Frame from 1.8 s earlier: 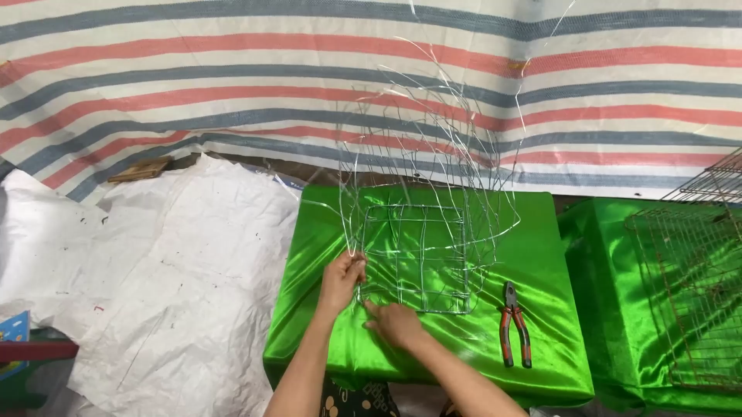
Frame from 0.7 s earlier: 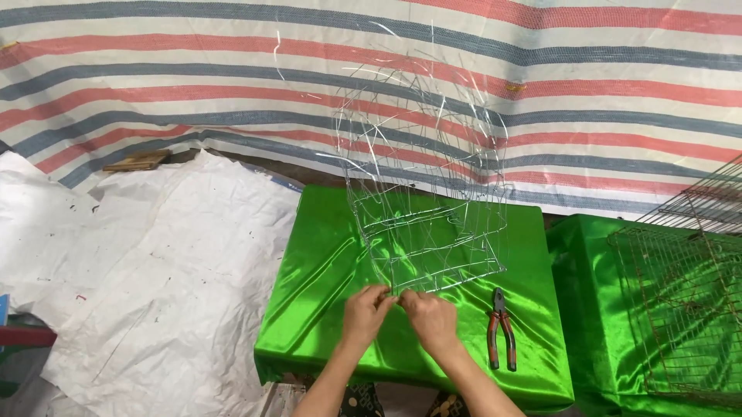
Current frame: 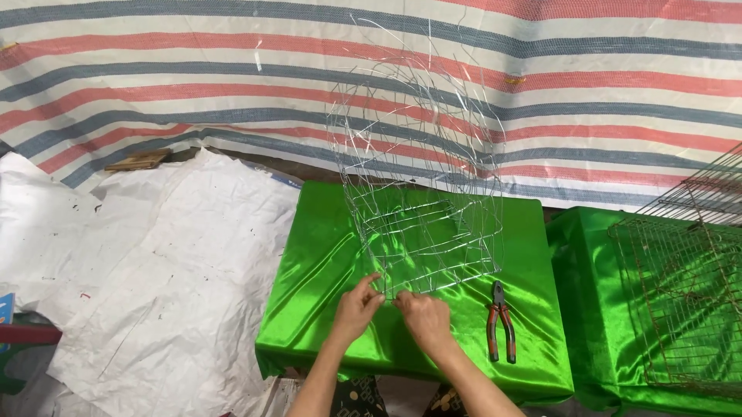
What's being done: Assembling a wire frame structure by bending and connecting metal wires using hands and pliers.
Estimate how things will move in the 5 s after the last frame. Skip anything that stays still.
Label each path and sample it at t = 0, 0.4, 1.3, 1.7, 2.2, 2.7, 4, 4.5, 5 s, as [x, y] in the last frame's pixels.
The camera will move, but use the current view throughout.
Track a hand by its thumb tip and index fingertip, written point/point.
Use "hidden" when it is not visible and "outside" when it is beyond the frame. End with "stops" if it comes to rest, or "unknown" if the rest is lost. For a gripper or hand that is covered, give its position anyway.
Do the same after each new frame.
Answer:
unfinished silver wire cage frame: [422, 199] [424, 211] [405, 219] [414, 217] [417, 215] [413, 216] [406, 223] stops
left hand: [382, 297]/[381, 276] [380, 294]/[379, 280] [376, 300]/[383, 297] [380, 301]/[385, 300] [381, 304]/[379, 300] [378, 302]/[378, 305] [361, 300]/[362, 295] [369, 295]/[373, 294] [358, 300]/[361, 308]
right hand: [396, 293]/[406, 306] [404, 309]/[399, 322] [388, 317]/[398, 328] [405, 310]/[401, 307] [385, 290]/[385, 293] [386, 288]/[388, 286] [458, 312]/[464, 310] stops

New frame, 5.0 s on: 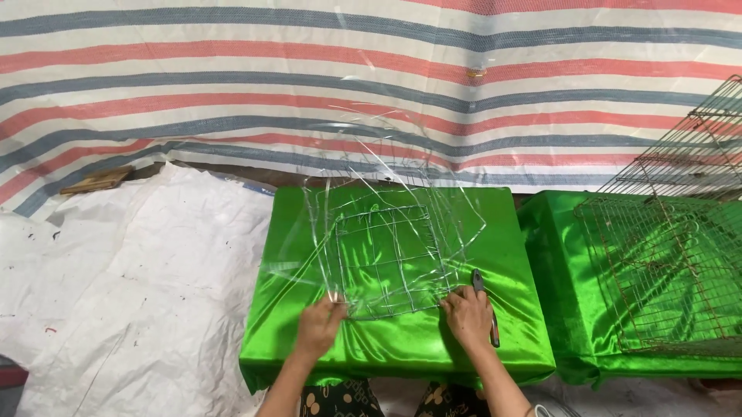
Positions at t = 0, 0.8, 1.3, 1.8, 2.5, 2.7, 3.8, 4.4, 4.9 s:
right hand: [441, 302]/[450, 303] [436, 301]/[445, 303] [454, 266]/[456, 261] [459, 263]/[466, 252] [470, 252]/[465, 257] [468, 254]/[462, 256] [470, 262]/[473, 254] [458, 265]/[466, 256] [460, 271]/[467, 261]

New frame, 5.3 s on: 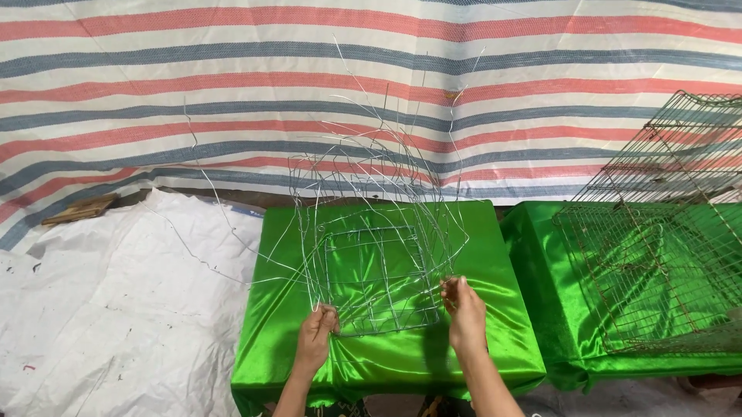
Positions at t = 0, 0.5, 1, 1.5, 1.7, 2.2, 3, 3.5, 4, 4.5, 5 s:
right hand: [461, 281]/[444, 283] [452, 276]/[452, 285] [442, 293]/[456, 281] [446, 290]/[451, 281] [447, 292]/[448, 284] [443, 293]/[447, 285] [442, 288]/[445, 275] [446, 285]/[449, 274] [446, 282]/[450, 276] [448, 285]/[447, 279] [443, 290]/[444, 272]

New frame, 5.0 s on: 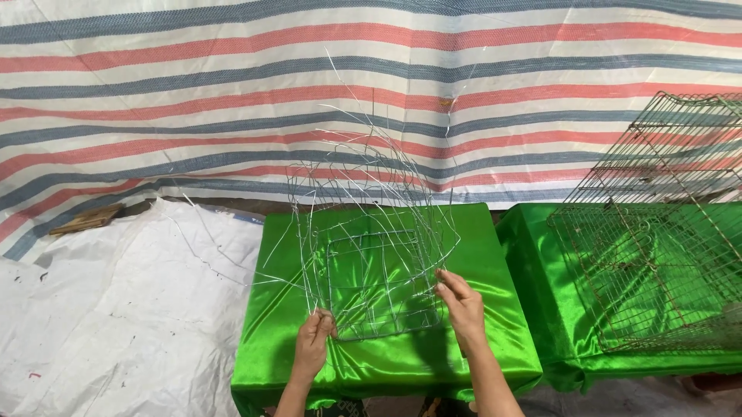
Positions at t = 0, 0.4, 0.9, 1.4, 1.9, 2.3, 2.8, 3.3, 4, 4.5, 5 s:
unfinished silver wire cage frame: [370, 242] [374, 242] [369, 243] [370, 243] [375, 243] [365, 247] [365, 254] stops
left hand: [328, 318]/[335, 325] [329, 318]/[334, 328] [328, 316]/[335, 327] [326, 316]/[334, 324] [333, 315]/[339, 316] [330, 313]/[334, 315] [332, 317]/[336, 314] [326, 317]/[331, 313] stops
right hand: [437, 289]/[438, 272] [440, 288]/[442, 275] [436, 287]/[437, 270] [440, 286]/[437, 275] [450, 294]/[456, 279] [337, 339]/[334, 330] [316, 314]/[328, 311] [326, 324]/[329, 312] [349, 335]/[344, 319] [342, 333]/[341, 318] [332, 330]/[330, 314]

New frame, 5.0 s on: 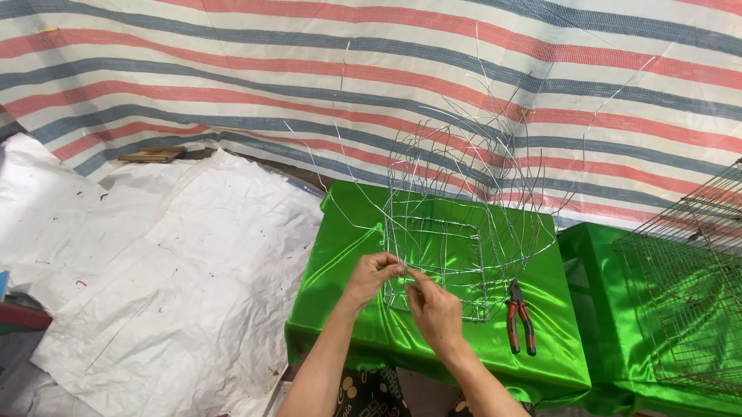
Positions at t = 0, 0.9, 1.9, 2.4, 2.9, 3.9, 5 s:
left hand: [405, 269]/[404, 270] [393, 256]/[392, 251] [391, 252]/[399, 248] [389, 254]/[389, 262] [384, 259]/[385, 264] [362, 258]/[364, 248] [387, 268]/[385, 264]
right hand: [407, 287]/[409, 272] [396, 273]/[398, 259] [396, 269]/[394, 272] [399, 270]/[394, 275] [397, 270]/[391, 272] [385, 271]/[382, 272] [385, 273]/[377, 275]

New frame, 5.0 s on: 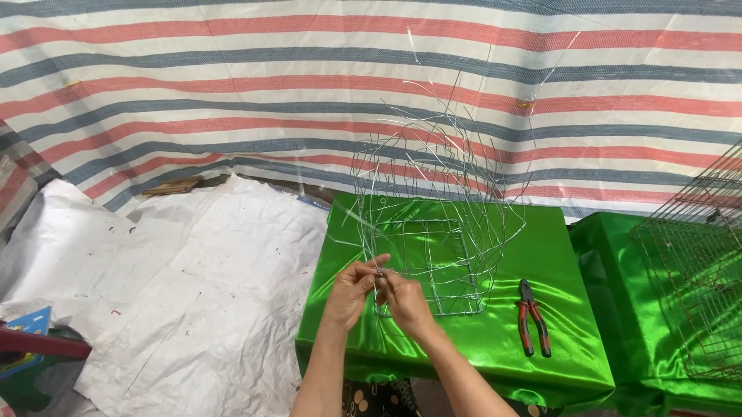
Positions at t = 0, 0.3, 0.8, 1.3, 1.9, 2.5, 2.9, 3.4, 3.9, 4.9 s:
left hand: [378, 277]/[375, 274] [392, 282]/[384, 277] [379, 278]/[373, 254] [378, 266]/[378, 265] [421, 296]/[418, 278] [478, 264]/[475, 236] [458, 256]/[477, 225] [460, 254]/[463, 241] [456, 253]/[461, 240] [447, 248]/[455, 240]
right hand: [380, 282]/[372, 284] [378, 286]/[374, 290] [371, 291]/[372, 278] [394, 283]/[387, 279] [464, 294]/[460, 285] [469, 277]/[469, 256] [491, 256]/[488, 243] [492, 244]/[519, 213] [495, 244]/[510, 223] [488, 255]/[513, 223]

